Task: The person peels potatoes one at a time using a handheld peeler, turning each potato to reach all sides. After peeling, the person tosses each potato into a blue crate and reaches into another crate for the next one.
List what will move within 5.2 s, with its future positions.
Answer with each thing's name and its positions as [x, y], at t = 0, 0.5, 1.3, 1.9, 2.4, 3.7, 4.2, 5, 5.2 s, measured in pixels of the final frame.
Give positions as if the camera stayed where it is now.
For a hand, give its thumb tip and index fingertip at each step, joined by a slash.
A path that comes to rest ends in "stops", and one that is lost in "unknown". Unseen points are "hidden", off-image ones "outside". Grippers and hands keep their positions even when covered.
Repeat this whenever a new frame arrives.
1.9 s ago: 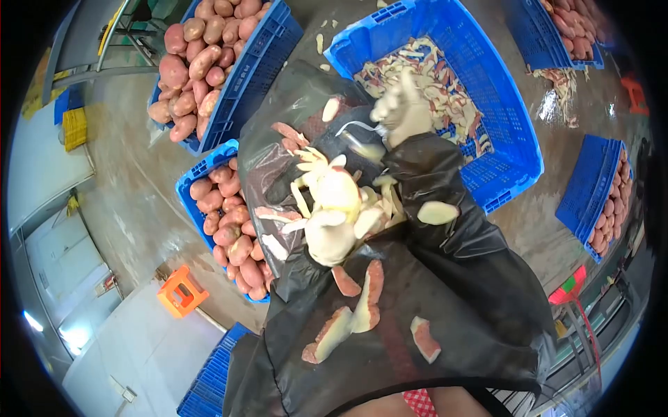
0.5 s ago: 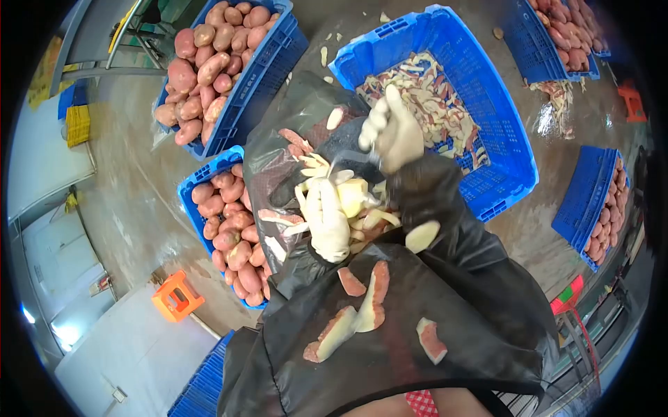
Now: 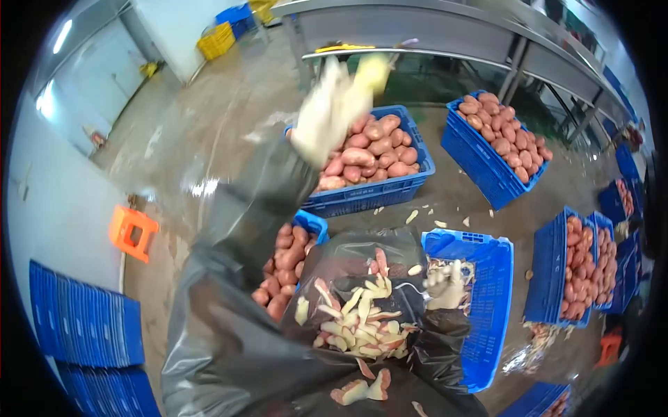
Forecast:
metal handheld peeler: [420, 295] [408, 292] [411, 309] [427, 297] [430, 296] [424, 297] [410, 309] [419, 310] [428, 294]
potato: hidden [225, 273] [399, 316] [397, 308] [395, 310] [400, 314] [399, 313] [405, 307] [402, 307]
left hand: [349, 119]/[355, 106] [249, 269]/[238, 263] [390, 333]/[390, 299] [390, 333]/[391, 298] [392, 328]/[387, 293] [389, 311]/[393, 314] [405, 337]/[403, 306] [407, 328]/[405, 293] [402, 319]/[401, 289]
right hand: [458, 266]/[445, 274] [450, 260]/[434, 264] [468, 280]/[455, 294] [461, 284]/[448, 291] [458, 287]/[452, 292] [470, 288]/[453, 294] [461, 281]/[444, 290] [464, 279]/[450, 290] [463, 279]/[451, 286]

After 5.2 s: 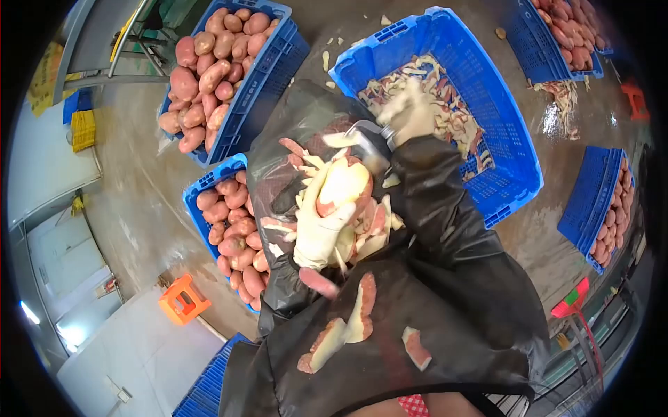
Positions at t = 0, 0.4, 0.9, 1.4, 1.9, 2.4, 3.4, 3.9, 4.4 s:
metal handheld peeler: [368, 143] [352, 182] [362, 155] [368, 144] [383, 125] [357, 182] [371, 151] [360, 159] [369, 133]
potato: [344, 189] [345, 193] [350, 193] [348, 196] [333, 181] [348, 201] [346, 198] [345, 187] [345, 187]
left hand: [353, 206]/[330, 166] [328, 199]/[334, 177] [359, 214]/[347, 188] [351, 211]/[342, 185] [337, 207]/[319, 160] [365, 222]/[340, 184] [373, 206]/[346, 167] [358, 212]/[335, 167] [354, 206]/[327, 165]
right hand: [401, 90]/[392, 111] [396, 100]/[387, 128] [398, 86]/[388, 112] [410, 87]/[401, 112] [468, 72]/[440, 66] [375, 100]/[369, 120] [435, 111]/[414, 102] [395, 93]/[380, 112] [417, 78]/[405, 97]

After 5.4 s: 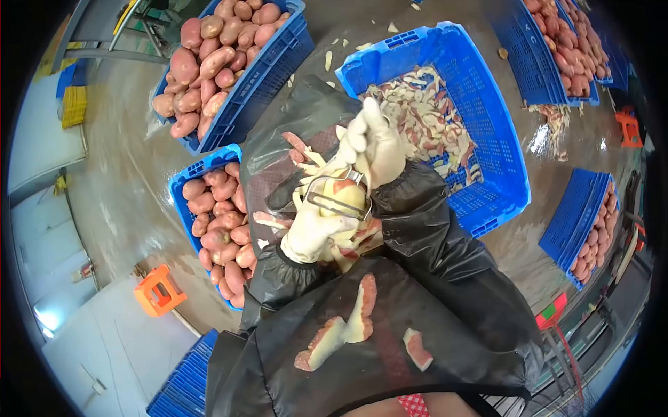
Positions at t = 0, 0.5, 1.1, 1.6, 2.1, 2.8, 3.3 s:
metal handheld peeler: [337, 198] [381, 142] [363, 186] [369, 168] [375, 142] [439, 172] hidden
potato: [342, 198] [361, 195] [354, 193] [349, 188] [359, 198] hidden hidden
left hand: [351, 226]/[345, 175] [369, 218]/[359, 175] [357, 207]/[351, 159] [325, 180]/[357, 185] [359, 207]/[357, 178] [72, 114]/[98, 75] [336, 237]/[315, 189]
right hand: [375, 100]/[362, 132] [431, 83]/[417, 101] [405, 102]/[395, 128] [418, 95]/[406, 116] [420, 86]/[413, 103] [476, 91]/[466, 113] [352, 131]/[346, 108]

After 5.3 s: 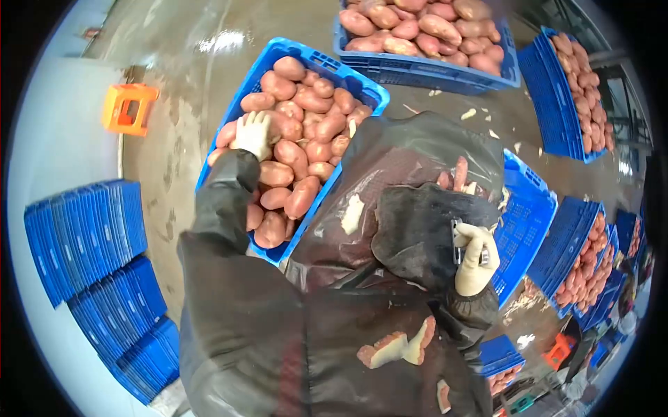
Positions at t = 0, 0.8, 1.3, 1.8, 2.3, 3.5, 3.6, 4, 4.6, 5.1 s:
metal handheld peeler: [459, 242] [529, 285] [513, 257] [506, 276] [478, 274] [444, 248] [486, 236] [465, 259] [477, 250] [475, 254]
potato: [263, 128] [481, 244] [478, 265] [476, 265] [472, 274] [473, 255] [473, 255] [476, 257] [463, 250] [475, 252]
left hand: [273, 138]/[271, 114] [471, 273]/[482, 222] [462, 280]/[481, 253] [465, 276]/[477, 248] [464, 295]/[482, 256] [467, 285]/[478, 237] [460, 284]/[473, 237] [464, 280]/[477, 236] [457, 243]/[459, 240] [473, 256]/[469, 239]
right hand: [474, 236]/[463, 229] [561, 289]/[556, 284] [541, 262]/[532, 261] [546, 266]/[533, 270] [528, 251]/[513, 252] [504, 231]/[497, 232] [512, 229]/[507, 230] [525, 237]/[517, 241] [529, 248]/[517, 251] [526, 244]/[518, 242]

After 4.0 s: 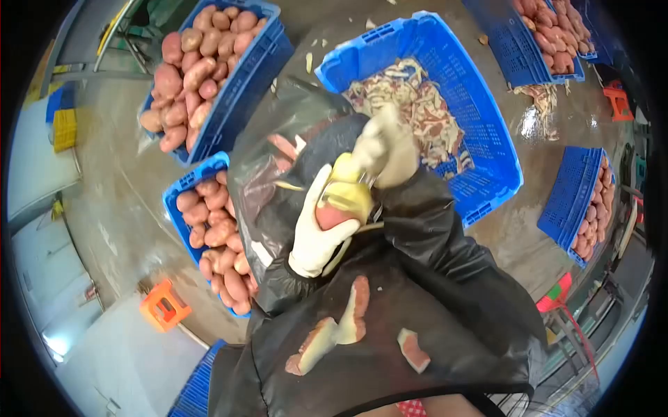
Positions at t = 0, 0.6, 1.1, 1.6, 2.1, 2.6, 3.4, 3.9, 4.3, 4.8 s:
metal handheld peeler: [351, 198] [356, 177] [346, 189] [367, 135] [372, 140] [373, 132] [378, 176] [364, 182] [368, 156] [357, 191]
potato: [343, 193] [342, 194] [335, 192] [335, 185] [329, 184] [327, 184] [355, 204] [348, 205] [336, 189] [345, 204]
left hand: [349, 226]/[327, 176] [313, 205]/[336, 188] [320, 206]/[327, 185] [349, 212]/[318, 162] [331, 211]/[319, 166] [326, 208]/[317, 175] [355, 217]/[341, 190] [351, 217]/[338, 192] [356, 211]/[321, 173] [356, 234]/[339, 174]
right hand: [393, 98]/[385, 115] [414, 97]/[402, 120] [396, 104]/[376, 121] [406, 96]/[393, 102] [416, 89]/[403, 109] [427, 77]/[408, 88] [404, 99]/[392, 118] [416, 105]/[397, 119] [416, 86]/[400, 100] [384, 100]/[369, 118]

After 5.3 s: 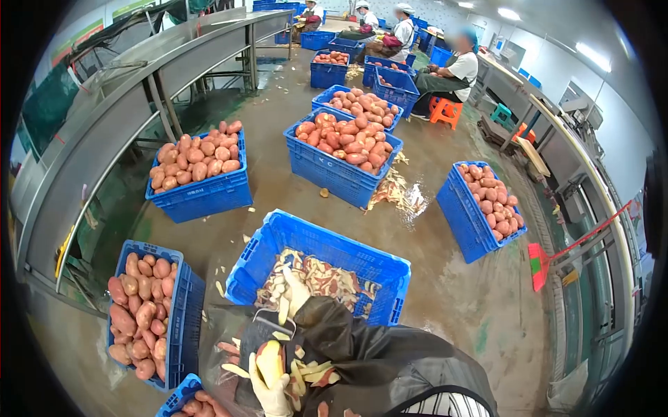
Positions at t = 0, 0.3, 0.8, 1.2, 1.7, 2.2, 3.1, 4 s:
metal handheld peeler: [273, 322] [269, 345] [275, 353] [275, 349] [275, 350] [275, 340] [275, 327] [274, 348]
left hand: [285, 373]/[261, 354] [287, 372]/[257, 347] [287, 362]/[263, 347] [290, 362]/[258, 345] [291, 360]/[259, 346] [295, 355]/[262, 342] [282, 363]/[249, 344] [297, 371]/[258, 350]
right hand: [286, 268]/[279, 282] [275, 280]/[266, 299] [262, 291]/[261, 308] [263, 290]/[262, 307] [264, 290]/[264, 307] [274, 281]/[272, 295] [273, 285]/[273, 295] [269, 287]/[267, 304]

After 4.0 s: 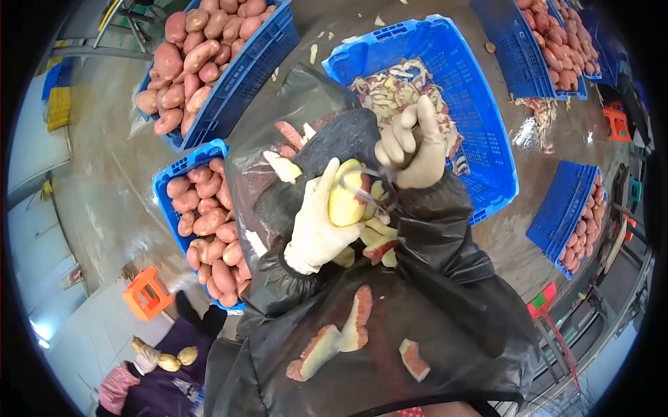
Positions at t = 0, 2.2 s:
metal handheld peeler: [366, 189] [354, 162]
potato: [349, 193] [339, 180]
left hand: [362, 226]/[334, 166] [348, 203]/[328, 153]
right hand: [424, 101]/[407, 122] [399, 94]/[387, 111]

